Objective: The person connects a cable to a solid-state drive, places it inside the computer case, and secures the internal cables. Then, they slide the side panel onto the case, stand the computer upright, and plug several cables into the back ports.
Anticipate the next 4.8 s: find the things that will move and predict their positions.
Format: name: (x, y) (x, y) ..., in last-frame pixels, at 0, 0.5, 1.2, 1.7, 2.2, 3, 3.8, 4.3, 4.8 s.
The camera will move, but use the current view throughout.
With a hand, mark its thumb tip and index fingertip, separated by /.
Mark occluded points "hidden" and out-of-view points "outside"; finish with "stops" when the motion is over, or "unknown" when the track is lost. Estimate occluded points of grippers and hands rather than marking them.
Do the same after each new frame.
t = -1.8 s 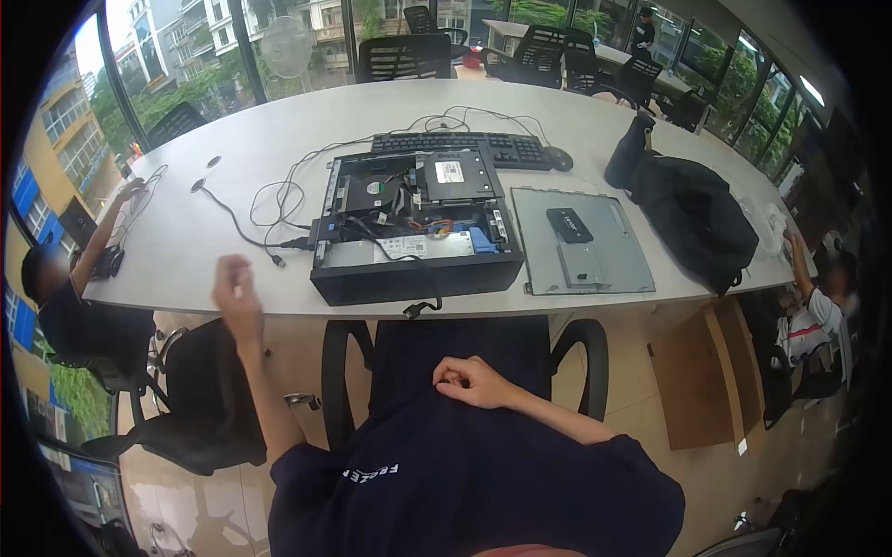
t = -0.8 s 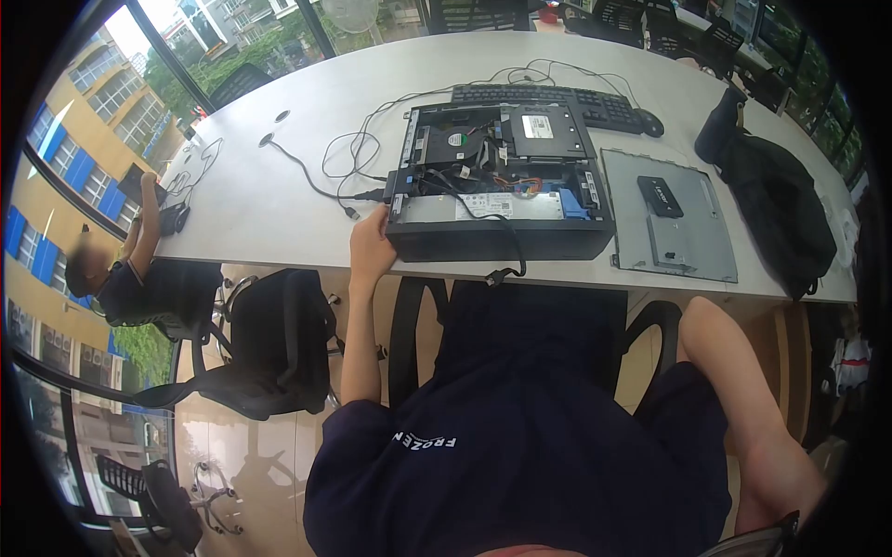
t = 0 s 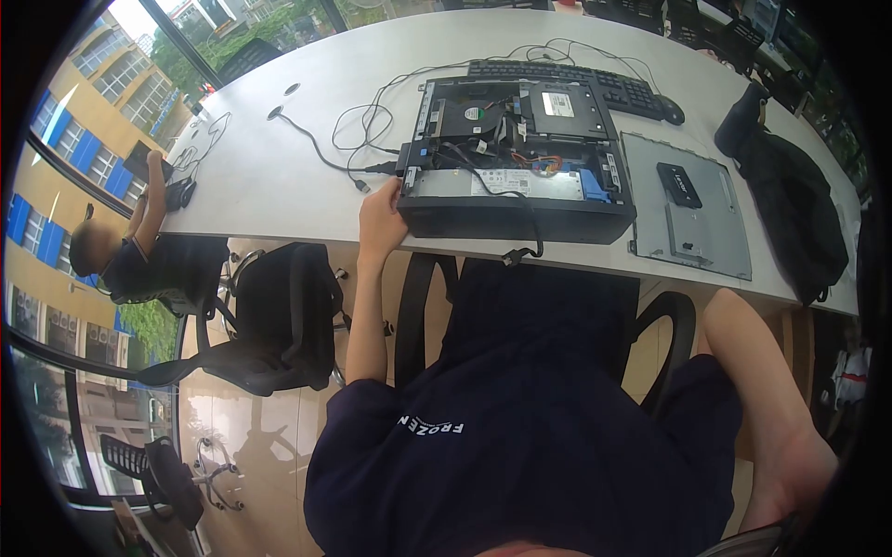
black Lexar solid-state drive: (679, 185) (679, 185) (679, 185) (682, 167) (660, 215) (620, 259) (619, 259) (615, 257) (606, 262)
left hand: (402, 200)/(399, 192) (401, 201)/(399, 192) (535, 262)/(537, 250) (572, 233)/(572, 237) (579, 235)/(562, 229) (549, 239)/(559, 252) (574, 266)/(580, 272) (575, 261)/(586, 271) (565, 271)/(589, 272)

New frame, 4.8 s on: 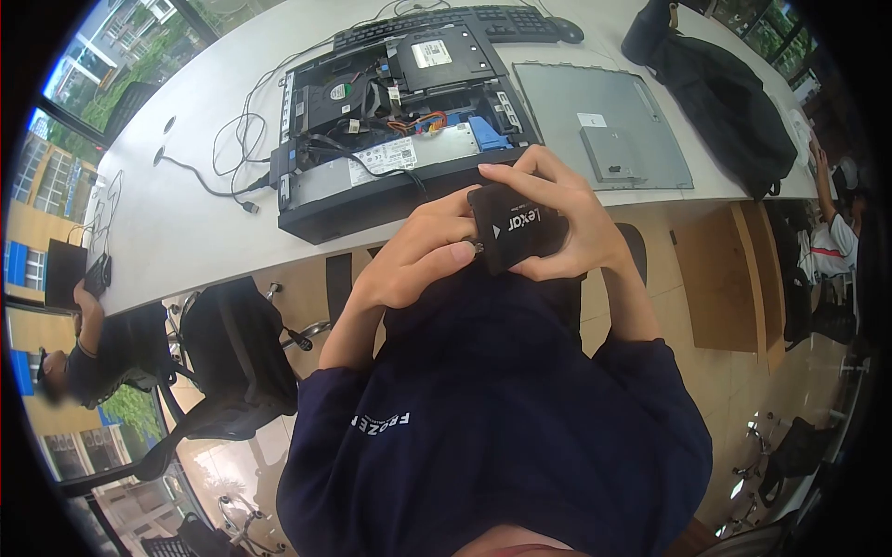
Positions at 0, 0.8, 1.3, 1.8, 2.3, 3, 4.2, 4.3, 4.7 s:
black Lexar solid-state drive: (519, 224) (522, 231) (526, 219) (529, 230) (519, 208) (568, 147) (582, 115) stops
black SATA data cable: (404, 171) (402, 176) (404, 164) (407, 169) (391, 178) (446, 186) (464, 177) (464, 176) hidden
multicolored SATA power cable: (431, 123) (431, 123) (431, 123) (431, 123) (431, 123) (435, 118) (464, 130) (470, 125) (476, 122)
left hand: (467, 256)/(502, 240) (472, 259)/(496, 253) (472, 243)/(490, 242) (484, 255)/(494, 256) (469, 267)/(484, 253) (427, 130)/(428, 133) (488, 142)/(492, 122) (487, 139)/(492, 116) (489, 119)/(495, 108)
right hand: (518, 259)/(482, 173) (520, 264)/(485, 182) (518, 251)/(489, 167) (523, 261)/(494, 179) (519, 249)/(525, 131) (569, 168)/(575, 110) (584, 126)/(592, 86) (584, 124)/(591, 85) (582, 127)/(592, 93)

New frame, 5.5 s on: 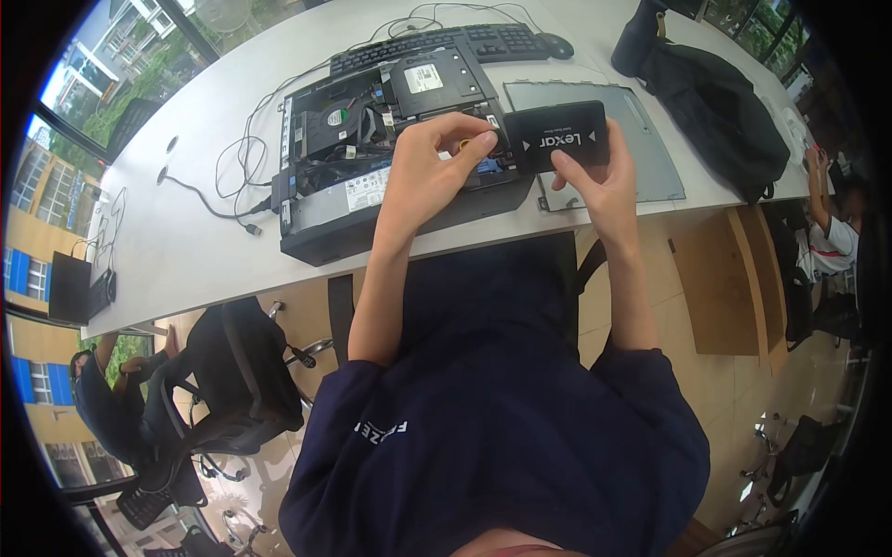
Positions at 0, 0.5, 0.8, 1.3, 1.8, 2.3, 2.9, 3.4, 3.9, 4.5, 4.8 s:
black Lexar solid-state drive: (557, 139) (552, 143) (551, 145) (555, 154) (554, 148) (552, 157) (540, 133) (341, 109) (332, 92) (321, 175) (323, 179)
black SATA data cable: hidden hidden hidden hidden hidden hidden hidden (328, 172) (324, 158) (308, 174) (316, 169)
multicolored SATA power cable: (466, 145) (462, 146) (462, 147) (464, 152) (465, 150) (465, 155) (455, 150) (368, 159) (364, 145) hidden hidden
left hand: (490, 138)/(490, 130) (491, 139)/(485, 122) (493, 144)/(483, 123) (491, 151)/(488, 129) (489, 149)/(491, 127) (489, 152)/(488, 126) (415, 162)/(412, 131) (297, 200)/(283, 169) (297, 187)/(282, 161) (298, 193)/(287, 165) (295, 194)/(288, 164)
right hand: (555, 153)/(568, 122) (550, 157)/(565, 123) (551, 161)/(563, 130) (550, 172)/(567, 142) (553, 162)/(563, 135) (547, 171)/(557, 144) (539, 149)/(545, 123) (354, 107)/(366, 91) (325, 86)/(345, 77) (335, 171)/(337, 159) (339, 183)/(349, 177)

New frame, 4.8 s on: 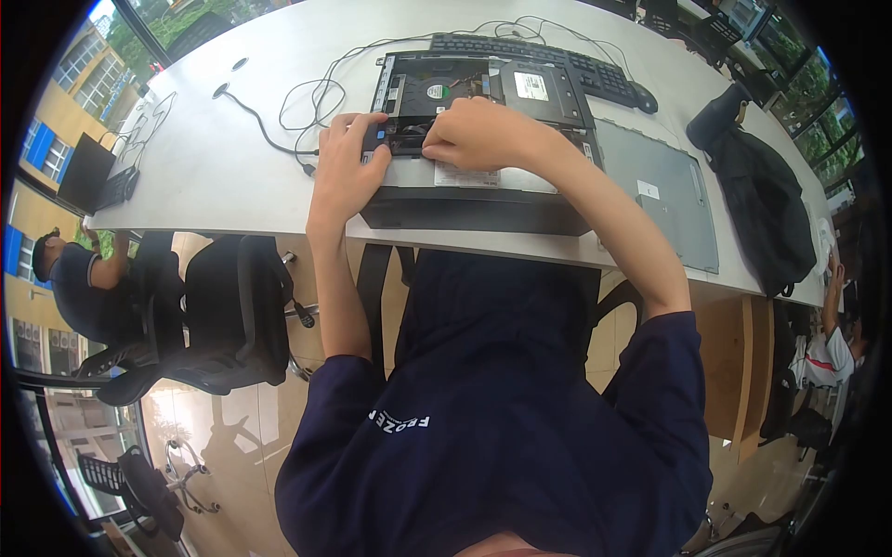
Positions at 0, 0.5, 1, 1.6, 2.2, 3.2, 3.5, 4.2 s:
black Lexar solid-state drive: (414, 145) (411, 148) (425, 149) (423, 147) (434, 143) stops
computer side panel, black outside and gray inside: (656, 195) (656, 195) (656, 195) (656, 195) (656, 195) (649, 203) (646, 232) (681, 279)
black SATA data cable: (407, 132) (403, 135) (420, 134) (418, 133) (424, 128) stops
left hand: (380, 149)/(382, 118) (380, 148)/(383, 118) (394, 144)/(384, 118) (390, 145)/(382, 118) (393, 141)/(385, 117) (600, 281)/(639, 260) (617, 294)/(634, 290) (680, 326)/(701, 324)
right hand: (431, 154)/(440, 152) (419, 155)/(411, 152) (460, 149)/(445, 142) (449, 150)/(446, 145) (487, 129)/(479, 125) (713, 250)/(720, 250) (736, 272)/(727, 276) (741, 315)/(734, 301)

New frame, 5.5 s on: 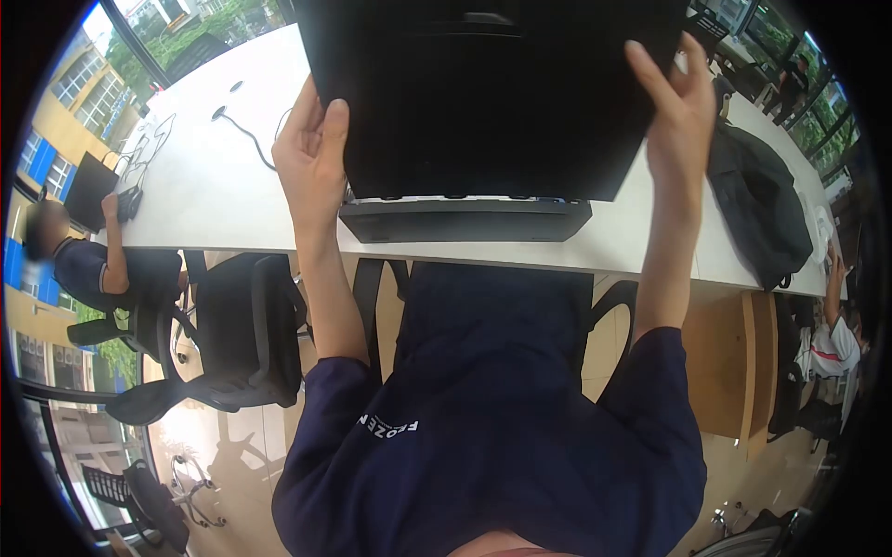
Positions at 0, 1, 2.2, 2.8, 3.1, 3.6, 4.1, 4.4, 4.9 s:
computer side panel, black outside and gray inside: (485, 84) (459, 91) (461, 93) (460, 94) (460, 94) (455, 88) stops
left hand: (347, 98)/(325, 63) (337, 100)/(330, 82) (349, 120)/(352, 139) (349, 110)/(361, 114) (349, 107)/(363, 109) (333, 118)/(352, 130) (327, 121)/(345, 142) (321, 127)/(339, 128) (325, 124)/(341, 120)
right hand: (635, 51)/(657, 26) (561, 38)/(574, 28) (554, 45)/(568, 31) (552, 45)/(569, 34) (552, 48)/(568, 35) (554, 39)/(570, 27) (564, 41)/(581, 27) (577, 48)/(599, 28) (558, 38)/(586, 27)

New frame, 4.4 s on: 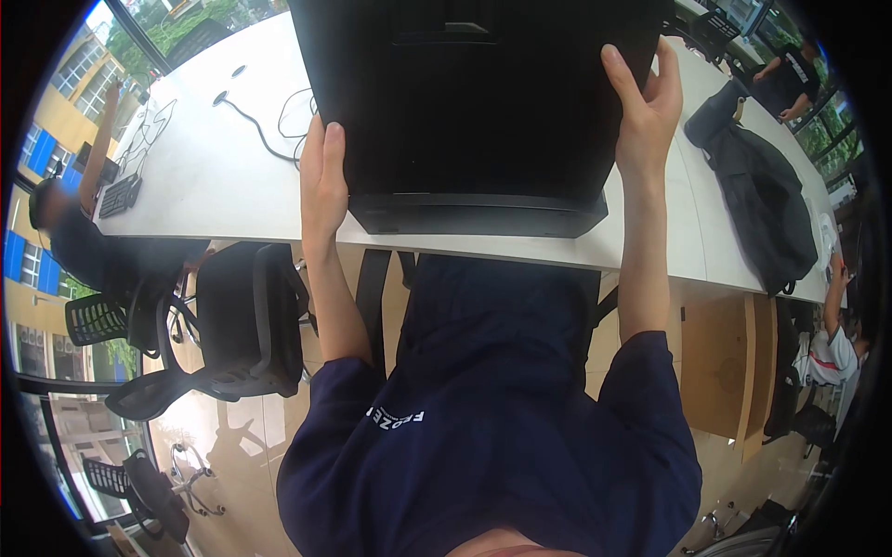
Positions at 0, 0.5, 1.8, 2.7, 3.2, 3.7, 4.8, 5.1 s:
computer side panel, black outside and gray inside: (479, 84) (473, 83) (466, 91) (473, 93) (479, 94) (480, 92) (477, 104) (477, 111)
left hand: (335, 118)/(352, 118) (339, 115)/(354, 109) (320, 5)/outside outside outside outside (420, 9)/outside (427, 21)/(393, 2)
right hand: (608, 50)/(628, 30) (588, 38)/(614, 27) (595, 44)/(609, 29) outside outside outside outside (509, 9)/(533, 12)

